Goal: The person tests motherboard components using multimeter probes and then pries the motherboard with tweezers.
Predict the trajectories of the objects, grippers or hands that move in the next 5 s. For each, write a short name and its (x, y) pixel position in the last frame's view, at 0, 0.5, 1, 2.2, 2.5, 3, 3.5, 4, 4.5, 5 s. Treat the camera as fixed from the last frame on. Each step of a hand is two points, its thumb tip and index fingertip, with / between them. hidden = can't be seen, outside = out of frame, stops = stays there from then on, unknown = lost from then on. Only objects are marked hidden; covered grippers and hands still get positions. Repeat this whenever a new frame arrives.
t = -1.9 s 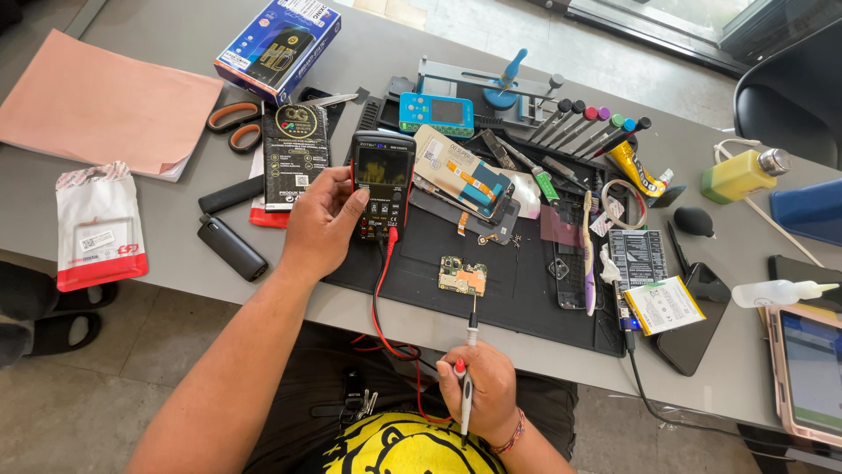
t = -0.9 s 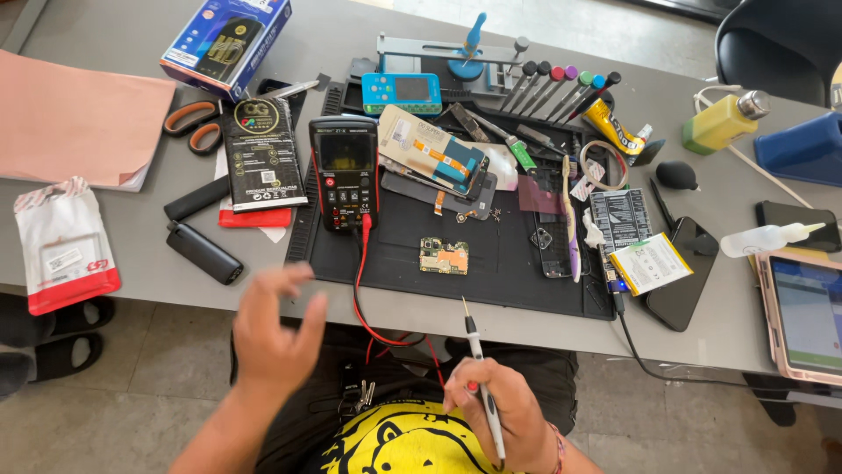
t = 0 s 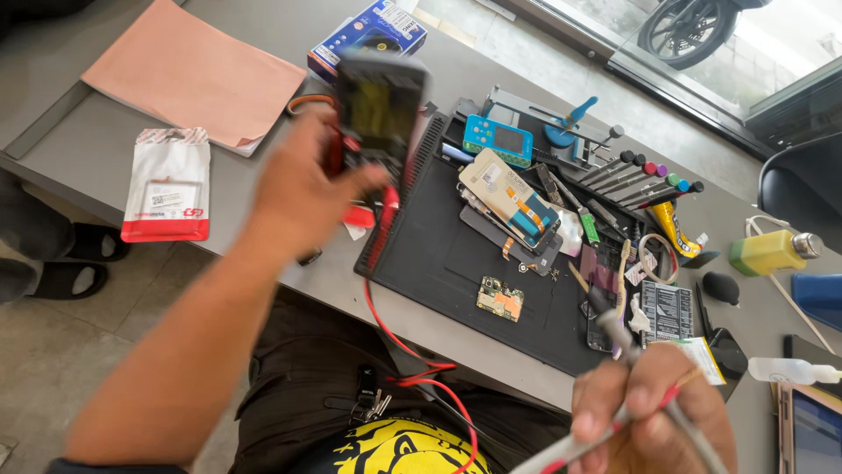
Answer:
black and red multimeter: (375, 125) (235, 53) (227, 47) (331, 100) stops
pair of multimeter probes with leads: (638, 388) (389, 211) (282, 94) (300, 128) stops
left hand: (379, 176)/(354, 130) (233, 80)/(223, 56) (233, 86)/(221, 61) (303, 215)/(309, 250) (463, 308)/(459, 293) (480, 307)/(501, 271) stops
right hand: (631, 423)/(628, 410) (367, 184)/(365, 183) (280, 107)/(285, 80) (543, 446)/(546, 418) (555, 361)/(556, 351) (519, 313)/(529, 295) stops

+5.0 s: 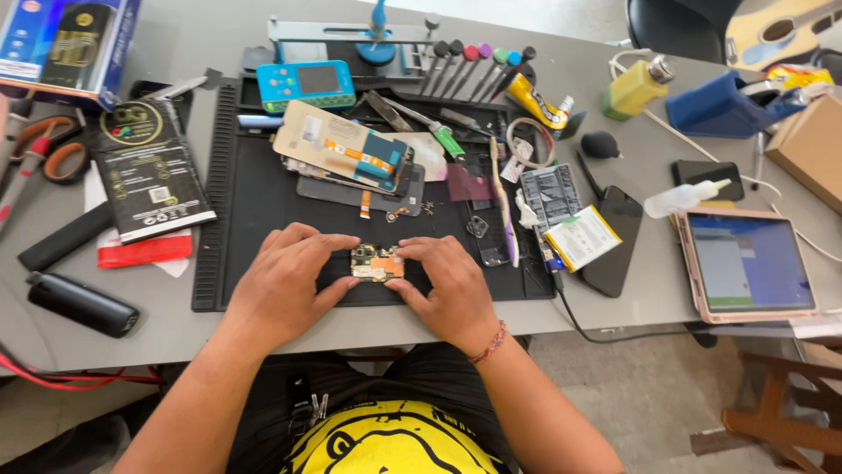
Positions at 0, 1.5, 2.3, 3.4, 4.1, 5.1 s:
phone motherboard with copper foil: (376, 263) (378, 267) (378, 267) (378, 267) (379, 268) (413, 290)
phone screen with orange flex cable: (339, 145) (355, 163) (347, 155) (330, 150) stops
left hand: (349, 282)/(353, 241) (333, 183)/(346, 117) (317, 169)/(326, 123) (202, 311)/(187, 305) (361, 291)/(362, 237) (392, 333)/(301, 281)
right hand: (388, 278)/(396, 254) (501, 286)/(500, 277) (506, 289)/(504, 276) (505, 289)/(504, 278) (507, 289)/(497, 280) (451, 299)/(447, 319)

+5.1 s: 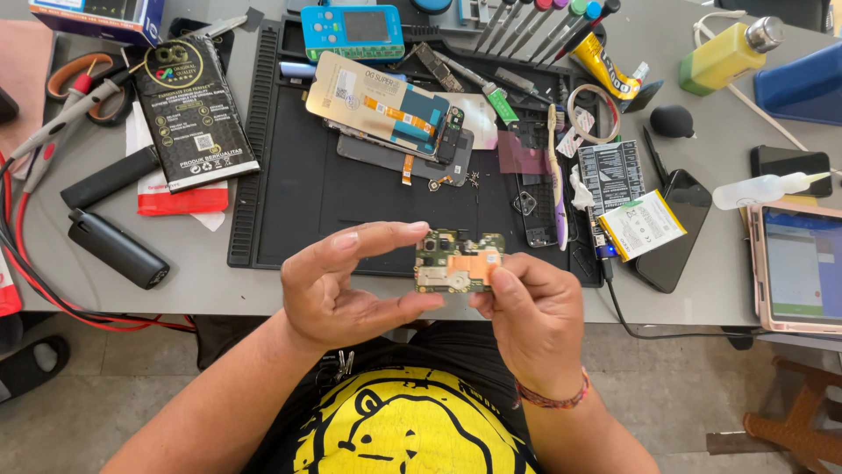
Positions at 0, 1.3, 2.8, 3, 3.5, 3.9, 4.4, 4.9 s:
phone motherboard with copper foil: (459, 262) (511, 309) (416, 282) (409, 279) (397, 289) (384, 289) (385, 282) (399, 278)
left hand: (438, 306)/(352, 243) (473, 367)/(362, 303) (412, 315)/(408, 258) (404, 316)/(397, 256) (396, 320)/(389, 260) (386, 319)/(375, 258) (386, 316)/(378, 257) (401, 311)/(391, 253)
right hand: (499, 275)/(491, 296) (560, 330)/(552, 349) (509, 244)/(510, 227) (493, 220)/(498, 198) (620, 236)/(629, 226) (766, 235)/(779, 233) (661, 170)/(668, 172) (672, 107)/(680, 111)

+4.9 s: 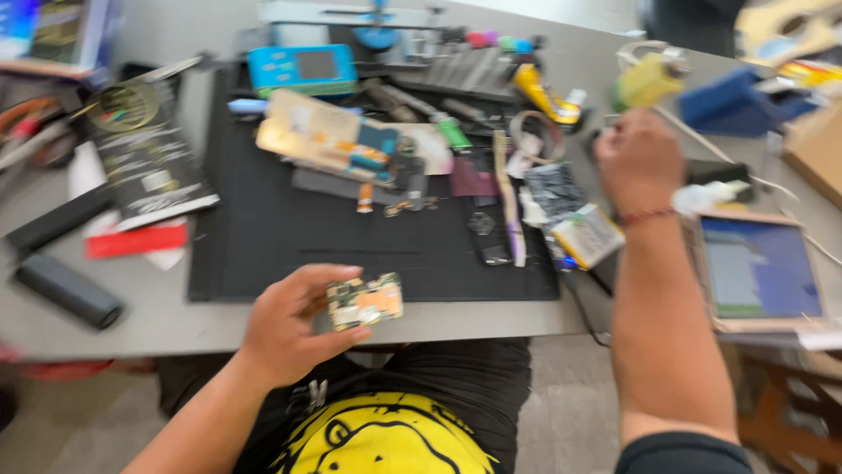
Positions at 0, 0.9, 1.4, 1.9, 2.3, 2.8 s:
phone motherboard with copper foil: (364, 302) (417, 148) (375, 94) (380, 158) (241, 307) (170, 409)
left hand: (365, 335)/(354, 277) (416, 195)/(403, 109) (382, 133)/(355, 62) (387, 186)/(359, 121) (251, 364)/(197, 266) (188, 457)/(131, 383)
right hand: (613, 130)/(620, 133) (515, 253)/(550, 248) (568, 32)/(586, 40) (501, 238)/(499, 228) (451, 292)/(428, 292) (455, 295)/(437, 300)

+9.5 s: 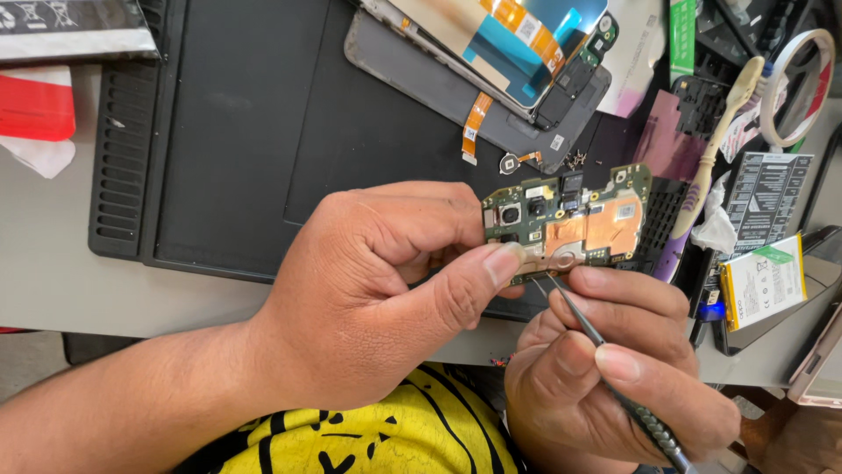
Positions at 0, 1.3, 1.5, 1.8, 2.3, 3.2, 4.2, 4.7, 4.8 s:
right hand: (588, 349)/(632, 372) (578, 351)/(623, 369) (579, 349)/(618, 367) (583, 349)/(623, 372) (582, 354)/(620, 373) (580, 351)/(614, 373) (578, 345)/(618, 370) stops

